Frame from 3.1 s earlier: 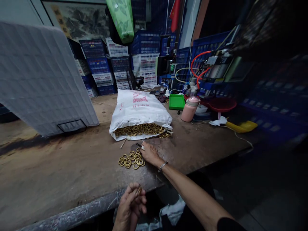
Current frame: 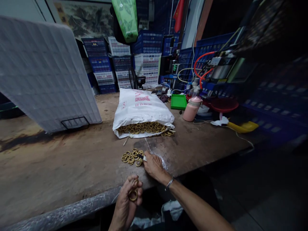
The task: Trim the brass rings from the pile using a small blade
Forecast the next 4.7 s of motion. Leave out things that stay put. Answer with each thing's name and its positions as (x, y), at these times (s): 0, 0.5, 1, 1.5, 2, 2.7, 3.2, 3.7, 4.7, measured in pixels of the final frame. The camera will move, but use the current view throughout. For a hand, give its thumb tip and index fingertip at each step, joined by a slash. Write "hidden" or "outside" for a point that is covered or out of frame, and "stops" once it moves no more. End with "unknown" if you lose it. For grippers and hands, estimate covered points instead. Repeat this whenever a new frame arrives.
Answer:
small blade with white-wrapped handle: (143, 157) (148, 163) (146, 166) (146, 162) (142, 166) (145, 167) (142, 176) (144, 167) (148, 161)
brass ring: (143, 165) (141, 168) (136, 174) (135, 176) (132, 178) (138, 177) (138, 178) (139, 184) hidden
left hand: (135, 180)/(137, 179) (137, 175)/(137, 172) (136, 175)/(139, 176) (135, 172)/(136, 176) (133, 174)/(134, 178) (136, 178)/(136, 184) (139, 177)/(137, 182) (139, 182)/(140, 190) unknown
right hand: (146, 161)/(145, 158) (144, 164)/(144, 166) (137, 170)/(140, 173) (138, 168)/(142, 174) (135, 170)/(137, 172) (139, 168)/(139, 175) (148, 181)/(141, 180) (152, 173)/(146, 169) (145, 163)/(144, 164)

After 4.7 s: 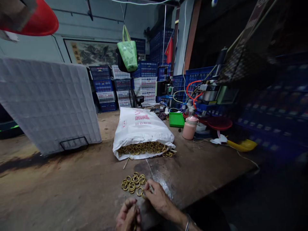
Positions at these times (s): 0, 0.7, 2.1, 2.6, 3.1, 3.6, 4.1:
small blade with white-wrapped handle: (151, 188) (147, 191) (144, 198) (139, 189) (146, 189) (146, 191) (143, 195)
brass ring: (144, 194) (140, 207) (138, 214) (131, 214) hidden hidden hidden
brass ring: (140, 192) (140, 192) (140, 192) (139, 194) (139, 197) (137, 204) (136, 205)
right hand: (147, 191)/(146, 192) (142, 198)/(142, 206) (152, 206)/(145, 200) (141, 193)/(140, 187) (143, 193)/(139, 191) (139, 197)/(139, 202) (137, 199)/(137, 206)

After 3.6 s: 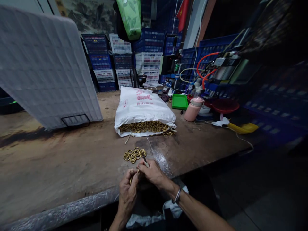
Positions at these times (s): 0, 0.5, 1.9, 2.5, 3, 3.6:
small blade with white-wrapped handle: (146, 162) (143, 164) (146, 156) (147, 155) (142, 166) (142, 165)
brass ring: (138, 171) (137, 172) (137, 178) (130, 182) hidden hidden
brass ring: hidden hidden hidden (143, 156) (134, 171) (134, 171)
left hand: (140, 173)/(141, 173) (136, 172)/(137, 178) (135, 179)/(136, 185) (131, 174)/(131, 175) (132, 171)/(133, 174) (134, 172)/(134, 177)
right hand: (139, 166)/(140, 169) (138, 167)/(138, 172) (150, 161)/(146, 158) (147, 158)/(144, 156) (136, 167)/(137, 170) (137, 166)/(136, 170)

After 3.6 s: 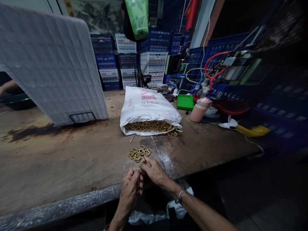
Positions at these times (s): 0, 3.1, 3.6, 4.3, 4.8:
small blade with white-wrapped handle: (147, 163) (149, 152) (149, 151) (165, 171) (158, 172)
brass ring: hidden hidden hidden (156, 173) (151, 177)
right hand: (142, 164)/(142, 168) (153, 155)/(150, 151) (154, 156)/(149, 151) (159, 172)/(157, 172) (153, 170)/(154, 178)

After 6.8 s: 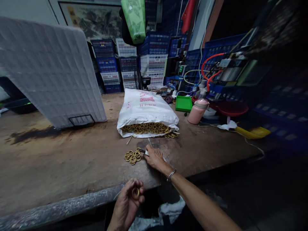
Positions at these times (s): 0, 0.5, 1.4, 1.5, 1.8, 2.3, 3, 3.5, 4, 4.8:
small blade with white-wrapped handle: (144, 151) (145, 170) (143, 171) (142, 174) (140, 175) (140, 176) (139, 146) (140, 145) (141, 158) (139, 166)
brass ring: (136, 192) hidden hidden hidden hidden hidden hidden (128, 183) hidden hidden
brass ring: (142, 162) (138, 173) (137, 174) (136, 175) (134, 177) (136, 180) (132, 179) (130, 178) hidden hidden
brass ring: (139, 150) (139, 150) (139, 150) (139, 150) (139, 150) (139, 150) (138, 150) (138, 149) (134, 162) (134, 165)
left hand: (136, 180)/(138, 183) (137, 174)/(138, 176) (136, 174)/(136, 180) (135, 173)/(135, 179) (136, 174)/(135, 180) (136, 180)/(136, 187) (138, 177)/(138, 176) (131, 166)/(132, 169) (134, 162)/(135, 166) (134, 163)/(134, 168)
right hand: (147, 155)/(146, 152) (140, 171)/(141, 173) (143, 174)/(140, 176) (145, 178)/(139, 178) (147, 181)/(139, 177) (146, 180)/(140, 180) (139, 149)/(141, 148) (140, 149)/(140, 149) (136, 160)/(137, 163) (142, 169)/(137, 169)

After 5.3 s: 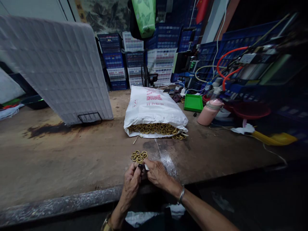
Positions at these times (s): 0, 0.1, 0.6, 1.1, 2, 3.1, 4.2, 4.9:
small blade with white-wrapped handle: (144, 167) (145, 166) (153, 156) (163, 147) (162, 148) (153, 152) (143, 148) (152, 163)
brass ring: hidden hidden hidden hidden hidden hidden (145, 163) (145, 170)
left hand: (142, 165)/(142, 168) (142, 166)/(142, 170) (158, 176)/(159, 179) (153, 182)/(155, 180) (150, 183)/(153, 179) (143, 171)/(144, 180) (139, 178)/(137, 172) (145, 173)/(145, 176)
right hand: (152, 172)/(144, 167) (150, 172)/(143, 168) (153, 158)/(153, 159) (156, 152)/(159, 154) (156, 152)/(158, 154) (151, 154)/(150, 155) (145, 152)/(145, 150) (147, 165)/(147, 168)

